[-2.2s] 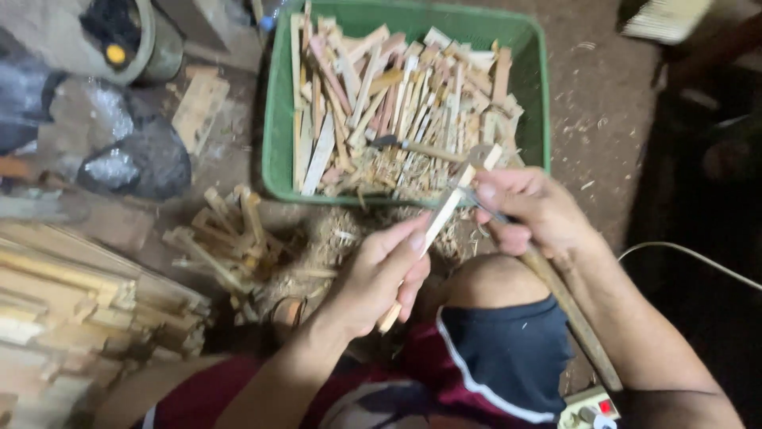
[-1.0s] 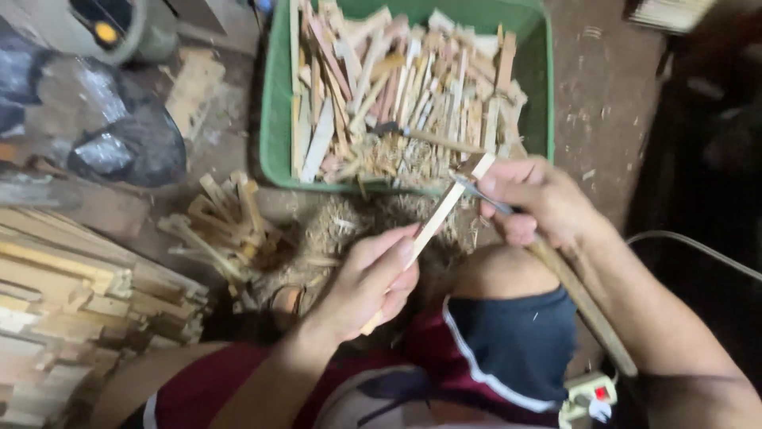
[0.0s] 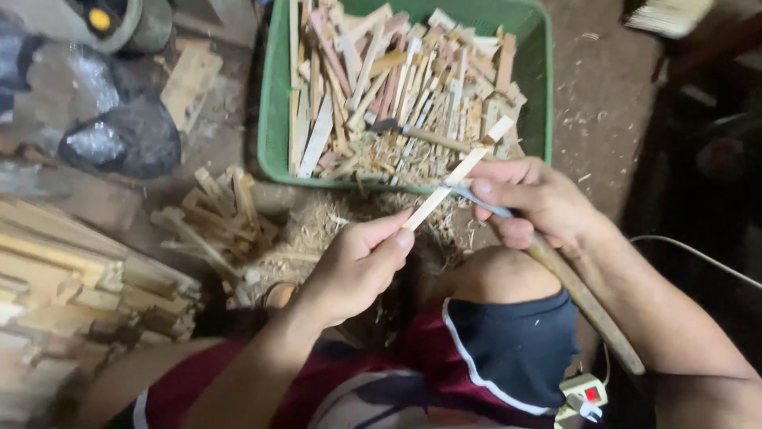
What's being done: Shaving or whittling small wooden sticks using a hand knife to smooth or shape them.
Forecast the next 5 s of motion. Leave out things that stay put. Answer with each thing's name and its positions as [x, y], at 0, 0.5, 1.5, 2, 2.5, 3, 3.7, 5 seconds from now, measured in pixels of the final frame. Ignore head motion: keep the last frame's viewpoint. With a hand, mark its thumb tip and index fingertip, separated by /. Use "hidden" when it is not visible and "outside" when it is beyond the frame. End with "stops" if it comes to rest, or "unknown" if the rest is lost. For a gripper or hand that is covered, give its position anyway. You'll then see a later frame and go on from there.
pale notched wooden stick: [443, 193] [446, 173] [439, 183] [428, 214] [431, 190] [451, 175] [395, 148] [452, 195]
left hand: [406, 231]/[426, 209] [376, 277]/[392, 246] [406, 245]/[417, 210] [387, 272]/[398, 235] [396, 220]/[419, 211] [407, 218]/[426, 185] [386, 125]/[412, 119] [402, 257]/[406, 233]
right hand: [479, 188]/[455, 172] [467, 186]/[451, 187] [476, 169]/[463, 173] [493, 179]/[486, 194] [503, 183]/[478, 126] [502, 170]/[506, 160] [514, 170]/[489, 135] [494, 184]/[480, 180]

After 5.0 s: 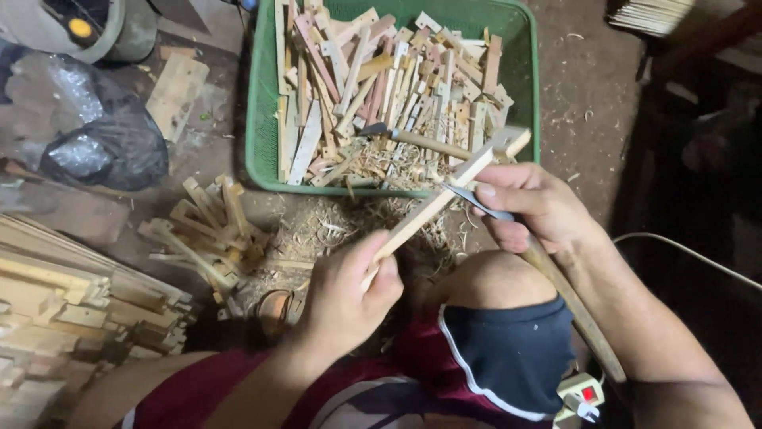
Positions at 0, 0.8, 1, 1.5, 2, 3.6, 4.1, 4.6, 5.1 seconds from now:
long wooden-handled carving knife: [542, 262] [545, 259] [544, 262] [540, 270] [540, 256] hidden [273, 290] [257, 286] [341, 196]
pale notched wooden stick: [438, 203] [443, 195] [419, 213] [442, 204] [430, 204] [237, 236] [197, 274] [190, 255] [206, 251]
left hand: [390, 267]/[393, 242] [379, 277]/[395, 259] [364, 280]/[380, 260] [391, 262]/[399, 250] [374, 265]/[393, 263] [253, 262]/[258, 249] [209, 287]/[230, 277] [228, 268]/[211, 255] [244, 253]/[236, 241]
right hand: [480, 191]/[465, 188] [487, 186]/[467, 165] [483, 182]/[463, 164] [481, 191]/[464, 190] [496, 171]/[483, 180] [359, 104]/[347, 98] [163, 235]/[178, 226] [184, 270]/[194, 267] [297, 139]/[305, 145]

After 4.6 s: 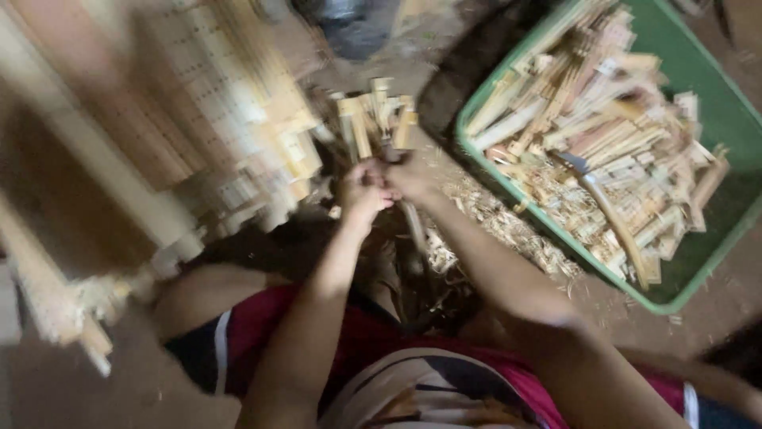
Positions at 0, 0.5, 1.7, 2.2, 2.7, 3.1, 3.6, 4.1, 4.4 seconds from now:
long wooden-handled carving knife: [412, 220] [526, 201] [638, 205] outside outside outside outside outside outside
pale notched wooden stick: hidden hidden [674, 76] [667, 155] outside outside [760, 250] [748, 251] outside
left hand: [389, 185]/[379, 163] [429, 188]/[419, 171] [599, 96]/[580, 90] [724, 137]/[708, 135] outside outside outside outside/[752, 264] outside
right hand: [370, 164]/[372, 165] [536, 127]/[534, 137] [646, 141]/[640, 154] outside outside outside outside outside outside

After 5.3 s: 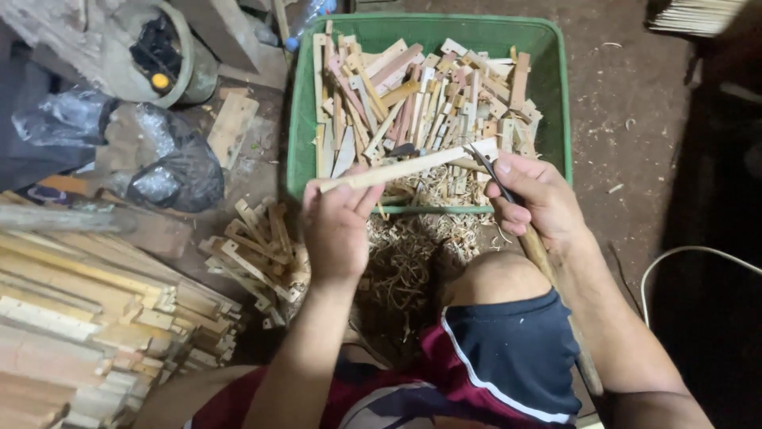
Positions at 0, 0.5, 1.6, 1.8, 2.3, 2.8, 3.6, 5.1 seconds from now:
long wooden-handled carving knife: [538, 256] [536, 260] [538, 260] [537, 256] [541, 258] [539, 257] [554, 260] [545, 254]
pale notched wooden stick: [407, 168] [406, 194] [368, 191] [368, 186] [381, 198] [364, 199] [433, 202] [462, 175]
left hand: [341, 191]/[337, 181] [450, 191]/[446, 195] [468, 196]/[421, 193] [468, 197]/[417, 200] [434, 191]/[428, 182] [468, 205]/[416, 208] [397, 244]/[412, 222] [404, 228]/[416, 212]
right hand: [500, 167]/[481, 158] [488, 174]/[469, 154] [472, 185]/[456, 159] [473, 188]/[453, 170] [476, 181]/[458, 161] [471, 187]/[450, 178] [510, 176]/[494, 166] [497, 177]/[481, 159]

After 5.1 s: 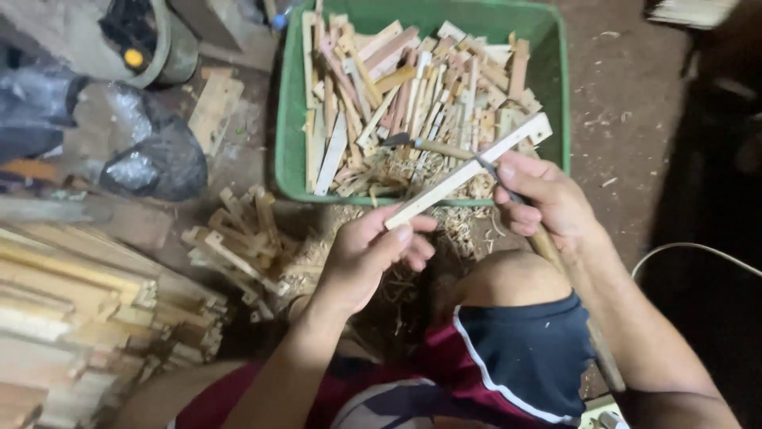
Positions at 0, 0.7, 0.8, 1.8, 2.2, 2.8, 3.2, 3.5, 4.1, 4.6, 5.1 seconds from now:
long wooden-handled carving knife: [550, 256] [544, 263] [547, 265] [550, 257] [549, 268] [553, 266] [546, 261] [541, 267] [532, 261] [531, 259] [541, 266]
pale notched wooden stick: [467, 172] [496, 129] [484, 148] [443, 181] [466, 165] [441, 197] [417, 225] [441, 186] [420, 199] [417, 226] [425, 239]
left hand: [407, 229]/[417, 211] [446, 192]/[450, 169] [438, 212]/[441, 187] [396, 197]/[408, 183] [444, 207]/[442, 182] [407, 250]/[410, 222] [375, 266]/[393, 273] [422, 221]/[435, 197] [389, 248]/[399, 220] [390, 279]/[391, 254] [396, 289]/[406, 266]
right hand: [502, 174]/[485, 155] [467, 194]/[448, 150] [477, 190]/[454, 153] [512, 177]/[496, 177] [475, 191]/[457, 156] [485, 193]/[462, 163] [485, 181]/[469, 149] [469, 188]/[455, 148] [466, 185]/[449, 167] [468, 189]/[456, 191] [482, 194]/[464, 191]

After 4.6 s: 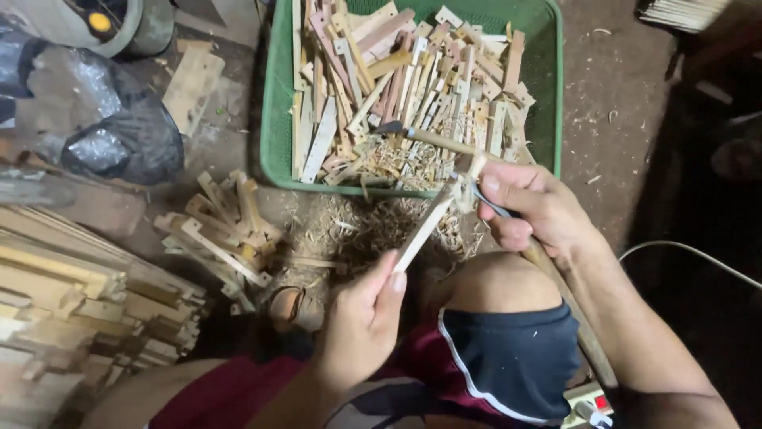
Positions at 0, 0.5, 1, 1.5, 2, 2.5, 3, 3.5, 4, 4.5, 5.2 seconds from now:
long wooden-handled carving knife: [545, 265] [554, 272] [561, 275] [558, 276] [558, 274] [557, 270] [550, 275] [553, 264] [552, 270] stops
pale notched wooden stick: [429, 224] [437, 238] [441, 227] [439, 231] [459, 202] [439, 185] [464, 178] [437, 181] [449, 227] [446, 149] [441, 225]
left hand: [398, 278]/[399, 252] [404, 288]/[414, 265] [403, 279]/[414, 254] [405, 278]/[416, 249] [426, 246]/[437, 217] [400, 219]/[415, 216] [410, 214]/[433, 183] [357, 181]/[405, 177] [472, 185]/[475, 225] [420, 215]/[425, 195] [407, 281]/[410, 252]
right hand: [484, 188]/[471, 189] [498, 194]/[478, 190] [509, 193]/[488, 172] [502, 200]/[482, 192] [499, 197]/[484, 202] [514, 196]/[498, 144] [515, 179]/[508, 154] [508, 183]/[501, 169] [515, 178]/[495, 168] [516, 180]/[501, 149] [508, 190]/[483, 175]

